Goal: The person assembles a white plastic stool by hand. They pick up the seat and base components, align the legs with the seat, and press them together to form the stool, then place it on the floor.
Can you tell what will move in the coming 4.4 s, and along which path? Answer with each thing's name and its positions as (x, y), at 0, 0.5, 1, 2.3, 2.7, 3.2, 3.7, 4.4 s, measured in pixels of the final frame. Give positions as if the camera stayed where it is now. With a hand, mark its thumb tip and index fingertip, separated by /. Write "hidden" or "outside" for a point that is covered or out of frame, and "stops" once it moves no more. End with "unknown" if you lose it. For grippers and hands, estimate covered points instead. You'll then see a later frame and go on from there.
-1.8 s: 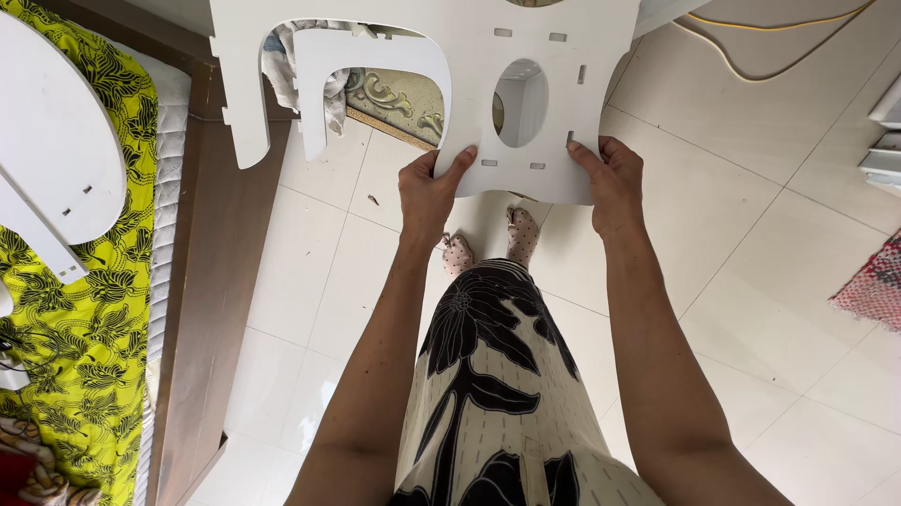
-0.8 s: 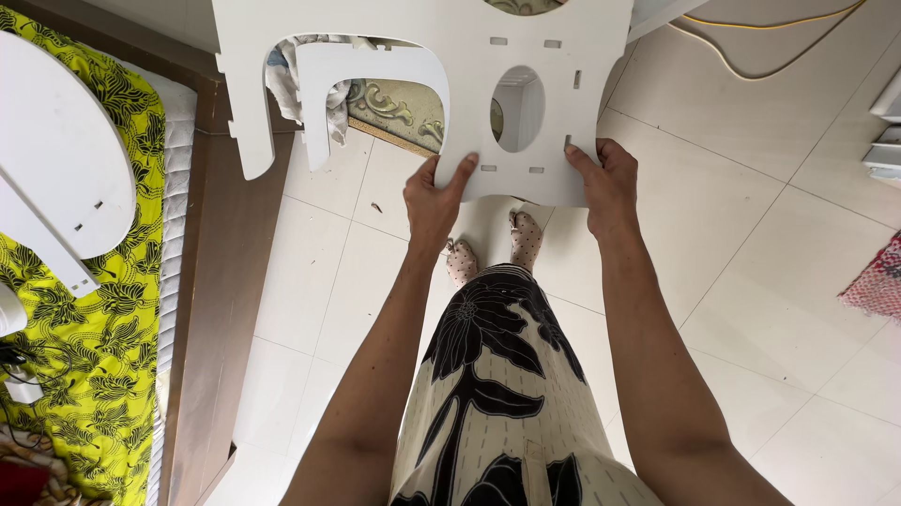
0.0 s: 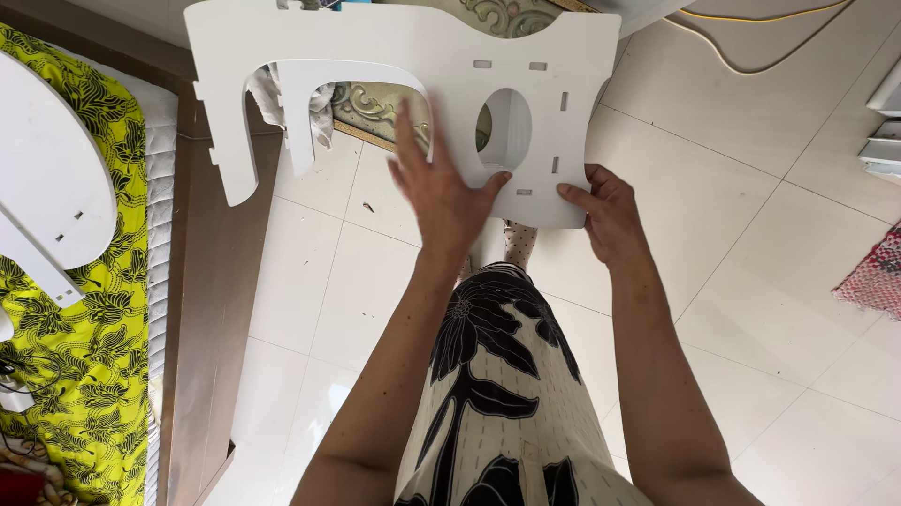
white plastic stool assembly with oval cutout: (460, 96) (443, 92) stops
left hand: (504, 181)/(431, 106) (542, 189)/(539, 136) (544, 195)/(547, 134) stops
right hand: (562, 186)/(564, 170) (583, 160)/(556, 170) (535, 168)/(511, 176) (545, 165)/(536, 172) (543, 168)/(536, 177) (548, 168)/(544, 165) (546, 167)/(545, 163) (573, 52)/(571, 57)

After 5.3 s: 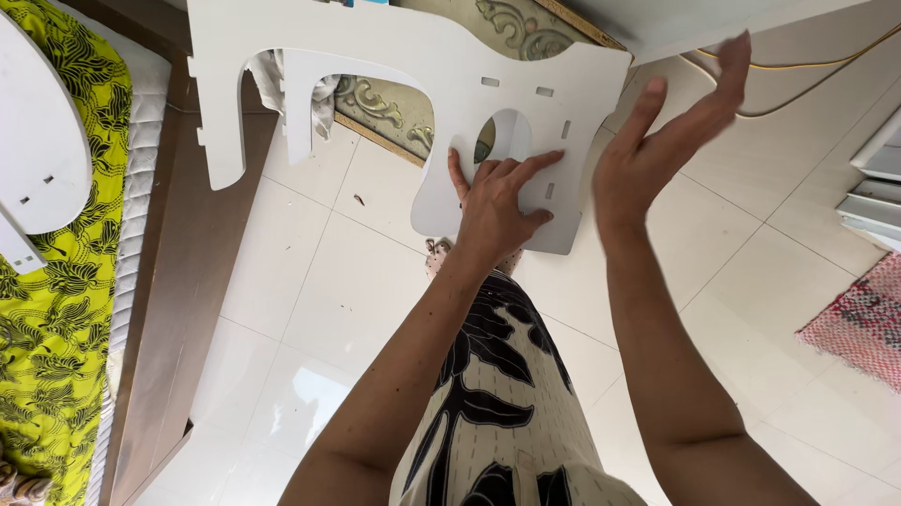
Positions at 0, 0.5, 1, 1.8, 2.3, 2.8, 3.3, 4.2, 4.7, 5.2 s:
white plastic stool assembly with oval cutout: (462, 107) (461, 106) (461, 108) (472, 108) (476, 111) (481, 113) (477, 109) (474, 105) stops
left hand: (548, 222)/(557, 157) (548, 221)/(545, 145) (548, 221)/(543, 146) (554, 209)/(527, 137) (557, 210)/(531, 173) (569, 207)/(539, 176) (562, 196)/(532, 195) (550, 176)/(534, 192) (550, 177)/(533, 182) (551, 175)/(536, 174)
right hand: (658, 88)/(724, 67) (643, 81)/(703, 56) (564, 179)/(559, 184) (579, 188)/(569, 192) (583, 197)/(569, 199) (583, 193)/(574, 193) (577, 183)/(569, 189) (572, 180)/(566, 185) (573, 178)/(568, 178) (577, 175)/(569, 171)

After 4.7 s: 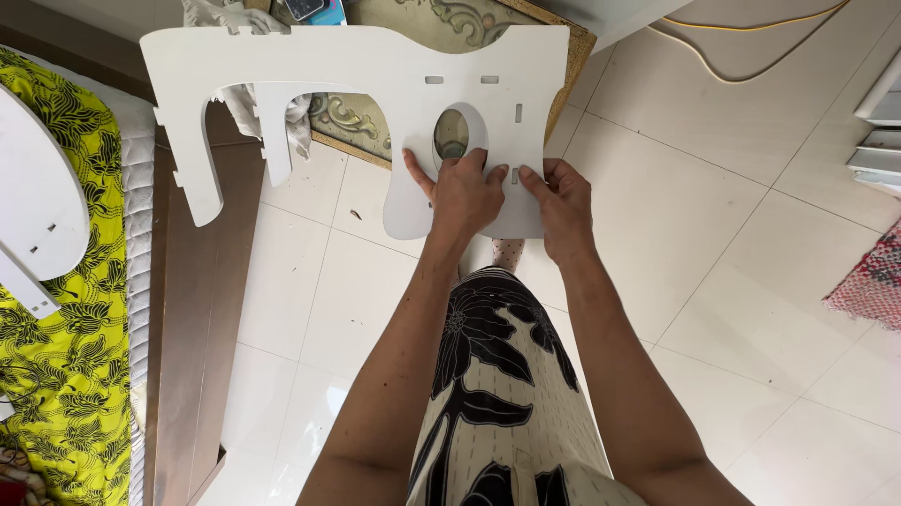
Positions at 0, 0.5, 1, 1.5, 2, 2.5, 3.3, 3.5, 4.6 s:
white plastic stool assembly with oval cutout: (417, 108) (413, 107) (416, 103) (421, 102) (428, 95) (426, 96) (425, 96) (425, 97) (434, 100)
left hand: (503, 169)/(488, 176) (501, 167)/(488, 167) (536, 225)/(512, 119) (539, 226)/(516, 117) (529, 232)/(521, 116) (538, 224)/(517, 114) (542, 226)/(519, 115) (544, 225)/(520, 116) (468, 176)/(411, 125)
right hand: (524, 168)/(521, 168) (527, 164)/(521, 161) (530, 167)/(523, 164) (567, 178)/(618, 130) (515, 222)/(527, 161) (530, 168)/(529, 156) (527, 172)/(533, 165) (523, 169)/(534, 164) (547, 105)/(548, 115)

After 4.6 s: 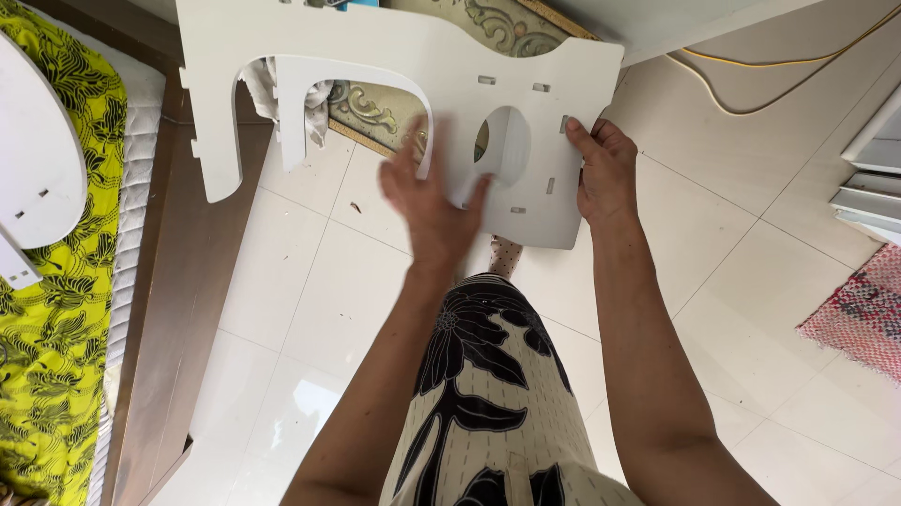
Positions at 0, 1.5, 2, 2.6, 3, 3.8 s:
left hand: (492, 182)/(442, 127) (445, 180)/(439, 181) (465, 187)/(460, 182) stops
right hand: (572, 120)/(571, 129) (559, 105)/(562, 138) (564, 107)/(572, 150) (516, 197)/(544, 176) stops

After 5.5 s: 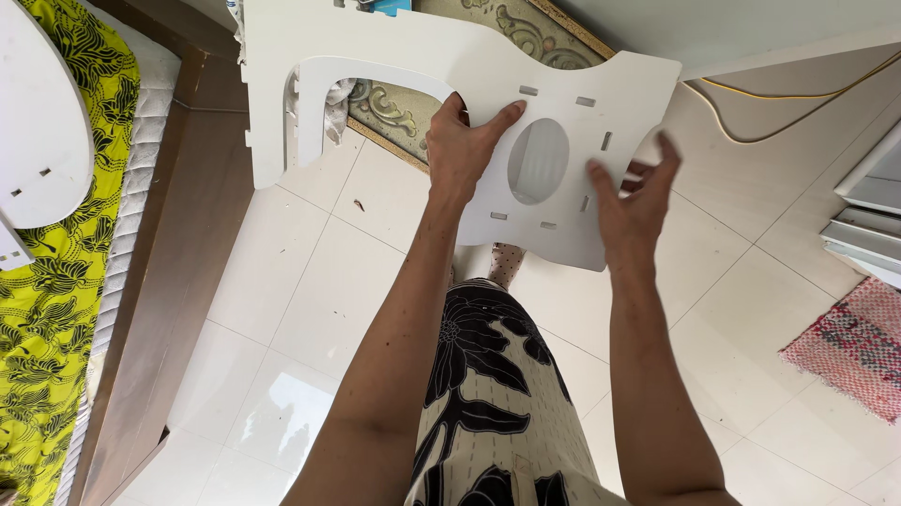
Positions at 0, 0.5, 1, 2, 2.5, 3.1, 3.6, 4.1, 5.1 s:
white plastic stool assembly with oval cutout: (497, 115) (498, 114) (499, 116) (494, 119) (491, 126) (489, 123) (483, 129) stops
left hand: (522, 107)/(493, 110) (522, 93)/(485, 79) (521, 96)/(515, 82) (505, 73)/(502, 77) (515, 103)/(507, 83) (517, 101)/(509, 86) (509, 108)/(500, 88) (503, 107)/(495, 86) (526, 129)/(447, 72)
right hand: (592, 167)/(661, 136) (592, 87)/(604, 54) (604, 112)/(605, 70) (589, 112)/(573, 78) (554, 113)/(572, 90) (573, 131)/(592, 79) (554, 131)/(581, 86) (545, 128)/(575, 79) (545, 130)/(580, 81)

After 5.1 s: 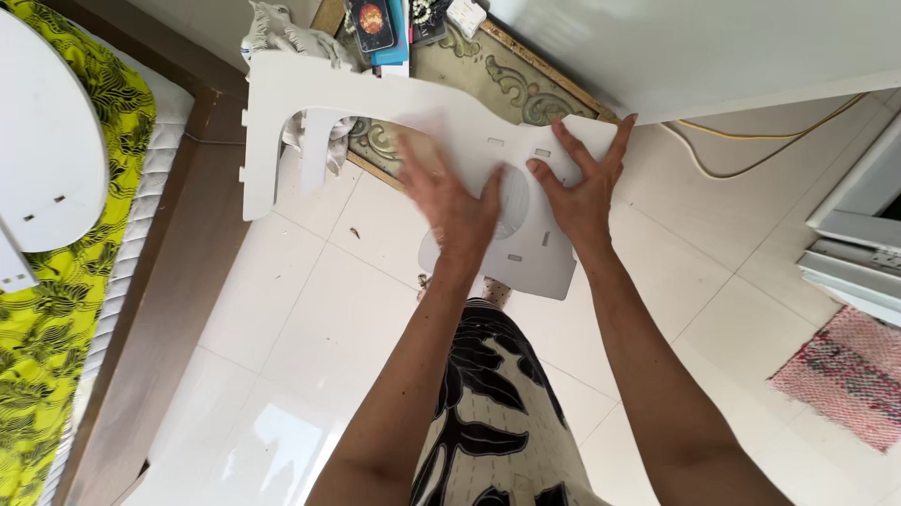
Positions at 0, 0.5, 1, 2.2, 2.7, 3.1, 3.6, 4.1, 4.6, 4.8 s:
left hand: (509, 167)/(438, 119) (547, 203)/(544, 126) (547, 211)/(545, 130) (554, 196)/(511, 77) (557, 197)/(511, 77) (558, 202)/(520, 81) (561, 202)/(531, 88) (567, 230)/(589, 150) (568, 235)/(591, 150) (565, 237)/(592, 151)
right hand: (526, 168)/(554, 126) (531, 167)/(553, 123) (533, 162)/(604, 112) (620, 114)/(622, 150) (610, 131)/(606, 172) (682, 120)/(656, 149) (568, 191)/(569, 189) (577, 182)/(576, 183) (572, 190)/(571, 180) (594, 196)/(582, 181)

